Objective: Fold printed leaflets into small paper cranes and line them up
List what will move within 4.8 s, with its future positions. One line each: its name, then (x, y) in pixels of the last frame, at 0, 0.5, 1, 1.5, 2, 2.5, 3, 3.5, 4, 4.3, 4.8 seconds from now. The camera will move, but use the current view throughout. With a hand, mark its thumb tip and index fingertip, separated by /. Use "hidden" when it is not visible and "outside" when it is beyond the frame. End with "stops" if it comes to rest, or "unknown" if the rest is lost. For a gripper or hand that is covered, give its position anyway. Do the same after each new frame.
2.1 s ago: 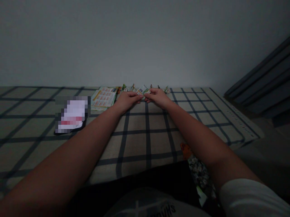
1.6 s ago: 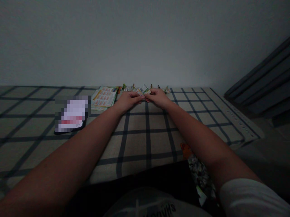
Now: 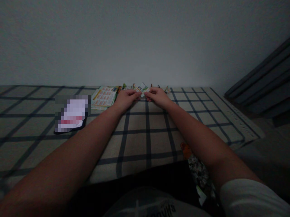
partly folded printed paper: (143, 90) (144, 90) (143, 92) (143, 94) (142, 96) (142, 97) (142, 92) (141, 93) (141, 94) (141, 95) (141, 97)
right hand: (143, 93)/(147, 96) (143, 95)/(145, 96) (144, 96)/(145, 97) (143, 98)/(145, 100) (142, 100)/(146, 102) (141, 101)/(146, 103) (142, 96)/(145, 99) (143, 93)/(147, 100) (143, 93)/(146, 97) (143, 96)/(145, 97) (141, 102)/(139, 97)

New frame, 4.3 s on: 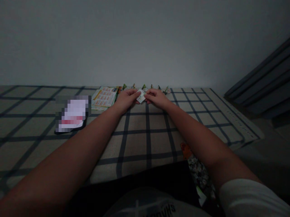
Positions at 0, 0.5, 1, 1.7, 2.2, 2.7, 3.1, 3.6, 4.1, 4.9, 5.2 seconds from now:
right hand: (143, 96)/(145, 98) (141, 103)/(139, 97) (142, 98)/(141, 98) (145, 89)/(144, 92) (145, 89)/(144, 89) (144, 89)/(144, 92) (144, 89)/(146, 93) (143, 93)/(145, 96) (143, 94)/(144, 92) (144, 95)/(144, 88) (145, 88)/(144, 87)

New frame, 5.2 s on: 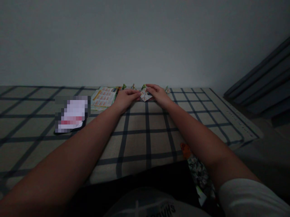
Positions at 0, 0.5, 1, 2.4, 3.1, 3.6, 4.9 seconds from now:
partly folded printed paper: (145, 95) (144, 95) (144, 95) (146, 96) (144, 92) (144, 89) (141, 94)
left hand: (144, 94)/(140, 94) (143, 92)/(140, 93) (143, 93)/(140, 93) (145, 95)/(141, 98) (143, 94)/(138, 96) (141, 90)/(138, 94) (138, 90)/(139, 88)
right hand: (145, 89)/(144, 87) (143, 94)/(145, 98) (144, 94)/(146, 98) (145, 89)/(147, 94) (142, 95)/(144, 95) (142, 93)/(147, 98) (146, 95)/(140, 93)

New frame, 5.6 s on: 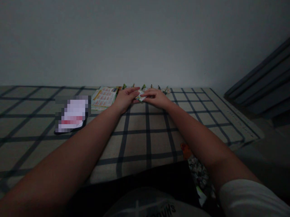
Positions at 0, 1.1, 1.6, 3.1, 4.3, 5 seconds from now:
left hand: (140, 93)/(140, 89) (144, 92)/(142, 91) (143, 91)/(141, 93) (145, 98)/(141, 97) (143, 95)/(140, 96) (143, 93)/(139, 93)
right hand: (142, 100)/(140, 98) (145, 88)/(145, 90) (145, 88)/(146, 92) (144, 95)/(142, 93) (143, 95)/(146, 98) (144, 96)/(144, 98)

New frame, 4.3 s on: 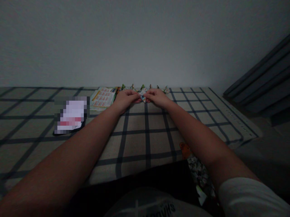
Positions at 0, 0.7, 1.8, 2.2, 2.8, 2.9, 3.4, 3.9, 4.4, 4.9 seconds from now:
left hand: (142, 95)/(139, 96) (142, 93)/(138, 93) (143, 94)/(139, 96) (143, 95)/(139, 98) (140, 89)/(136, 97) (140, 89)/(137, 96) (143, 92)/(140, 96) (141, 93)/(142, 92) (144, 95)/(143, 94) (144, 94)/(144, 94)
right hand: (142, 95)/(145, 98) (143, 96)/(143, 98) (142, 99)/(146, 103) (141, 98)/(143, 102) (141, 100)/(144, 103) (142, 100)/(145, 103) (141, 98)/(143, 100) (142, 94)/(143, 95) (141, 97)/(143, 95) (142, 97)/(142, 93)

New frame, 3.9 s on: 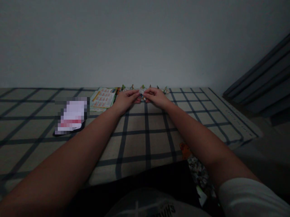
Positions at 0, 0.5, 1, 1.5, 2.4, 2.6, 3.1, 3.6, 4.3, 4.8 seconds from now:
right hand: (142, 95)/(143, 96) (141, 98)/(143, 96) (142, 98)/(142, 93) (141, 98)/(142, 92) (143, 95)/(141, 91) (143, 95)/(141, 94) (143, 95)/(141, 93) stops

